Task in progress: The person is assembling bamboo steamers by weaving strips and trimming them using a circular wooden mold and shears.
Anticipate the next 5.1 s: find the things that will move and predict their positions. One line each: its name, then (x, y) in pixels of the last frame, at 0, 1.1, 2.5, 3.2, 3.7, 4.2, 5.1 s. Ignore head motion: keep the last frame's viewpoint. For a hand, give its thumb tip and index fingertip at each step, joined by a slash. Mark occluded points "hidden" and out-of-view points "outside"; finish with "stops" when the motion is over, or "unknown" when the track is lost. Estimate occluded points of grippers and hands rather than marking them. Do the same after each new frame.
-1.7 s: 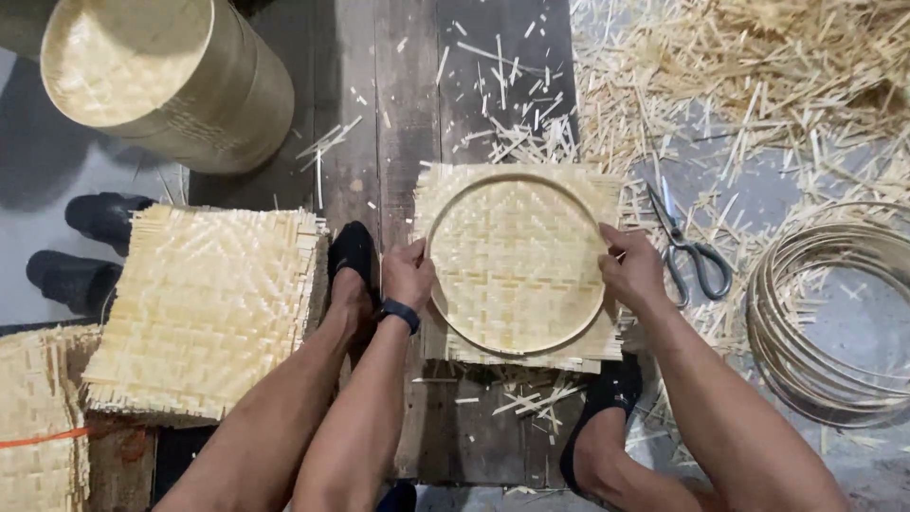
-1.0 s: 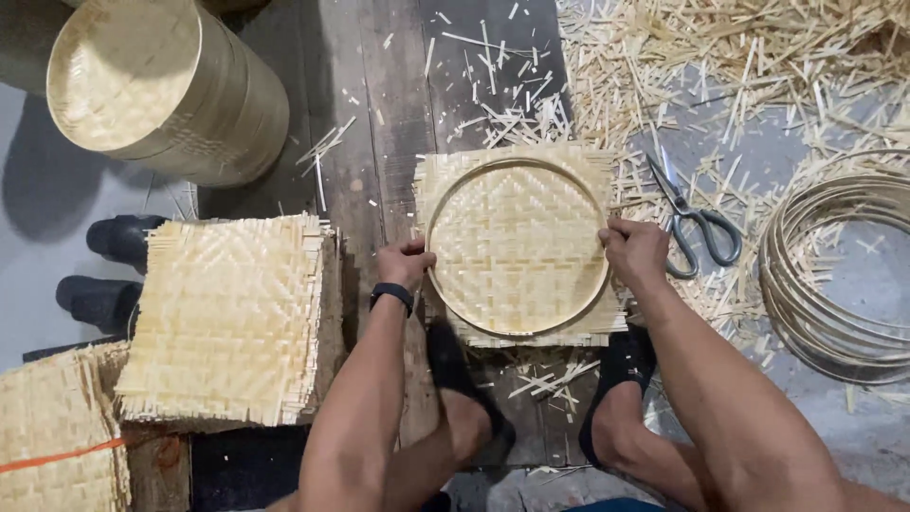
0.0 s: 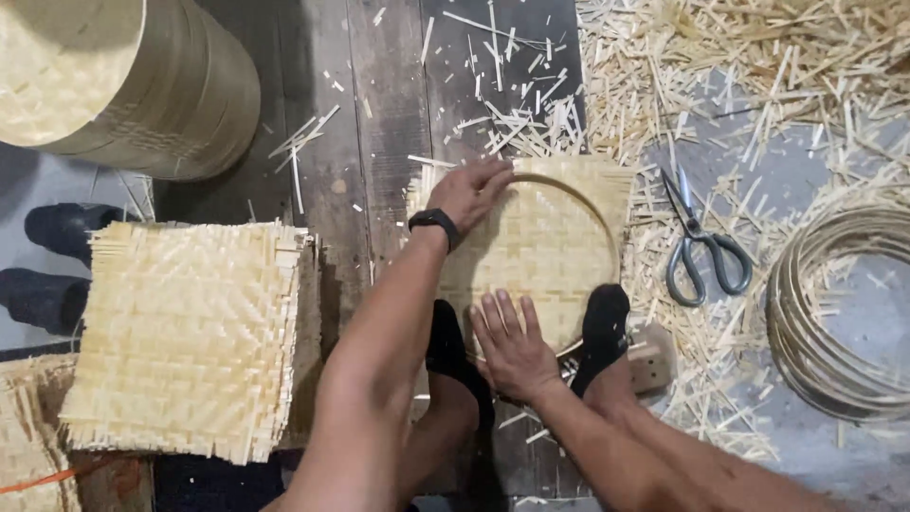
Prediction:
thin bamboo hoop: (535, 265) (510, 299) (510, 284) (537, 296) (526, 314) (525, 287) (526, 294)
woven bamboo mat: (529, 262) (511, 296) (510, 281) (537, 296) (526, 314) (529, 289) (530, 296)
metal shears: (695, 236) (695, 236) (695, 236) (695, 236) (669, 278) (636, 279) (615, 260)
left hand: (510, 180)/(507, 165) (493, 197)/(487, 206) (397, 255)/(404, 265) (411, 250)/(429, 246) (524, 262)/(461, 250) (588, 286)/(530, 235) (578, 307)/(541, 241)
right hand: (477, 363)/(476, 308) (572, 213)/(572, 240) (621, 279)/(622, 279) (645, 272)/(620, 272) (667, 310)/(682, 278) (635, 304)/(658, 279) (615, 277)/(645, 263)

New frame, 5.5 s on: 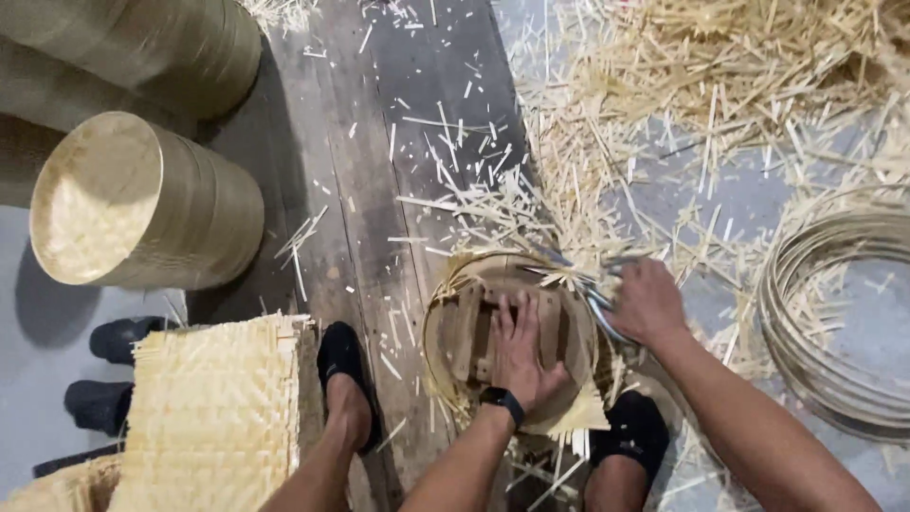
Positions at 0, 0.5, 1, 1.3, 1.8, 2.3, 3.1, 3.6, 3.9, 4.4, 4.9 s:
thin bamboo hoop: (510, 343) (507, 338) (500, 337) (501, 330) (504, 338) (500, 339) (497, 344) (504, 344) (495, 349) (492, 346) (497, 352)
woven bamboo mat: (512, 344) (507, 343) (498, 338) (499, 333) (500, 339) (495, 339) (495, 341) (502, 343) (495, 346) (492, 343) (497, 350)
round wooden mold: (509, 341) (507, 338) (499, 336) (499, 330) (504, 336) (500, 339) (496, 344) (501, 344) (493, 349) (491, 346) (496, 352)
metal shears: (589, 282) (579, 276) (586, 281) (577, 272) (583, 278) (584, 280) (584, 287) (564, 273) (598, 293) (589, 287) (576, 291)
left hand: (556, 364)/(530, 294) (538, 387)/(544, 317) (570, 339)/(503, 302) (569, 362)/(512, 308) (549, 400)/(524, 328) (521, 416)/(523, 341) (547, 364)/(499, 293) (540, 390)/(522, 309) (542, 353)/(476, 316) (553, 363)/(492, 316) (546, 397)/(504, 326)
right hand: (599, 300)/(632, 281) (598, 296)/(618, 282) (607, 294)/(627, 289) (593, 295)/(609, 278) (601, 294)/(622, 292) (615, 301)/(630, 291) (598, 304)/(624, 293) (579, 294)/(608, 278) (593, 308)/(630, 290) (594, 304)/(623, 288) (580, 301)/(611, 294)

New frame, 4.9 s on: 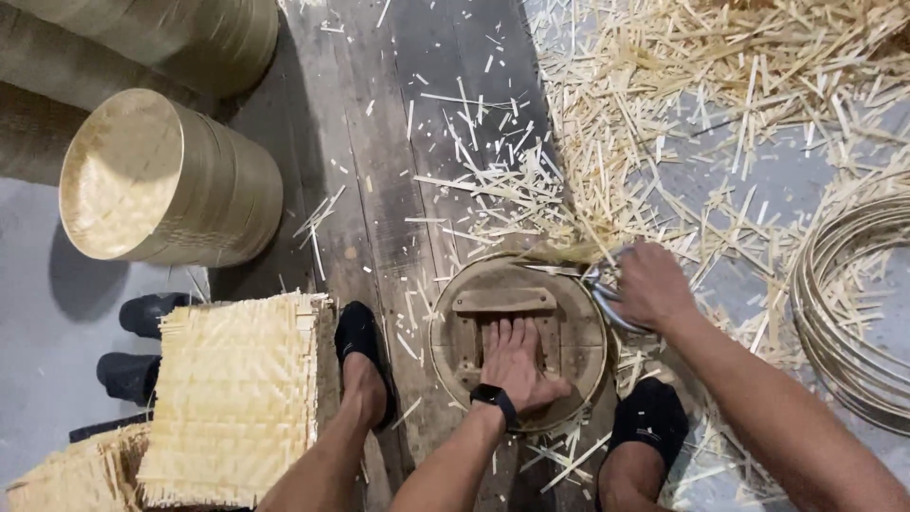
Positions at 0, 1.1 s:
metal shears: (600, 280) (580, 279)
left hand: (568, 388)/(525, 315) (507, 414)/(537, 348)
right hand: (604, 291)/(637, 284) (603, 295)/(618, 273)

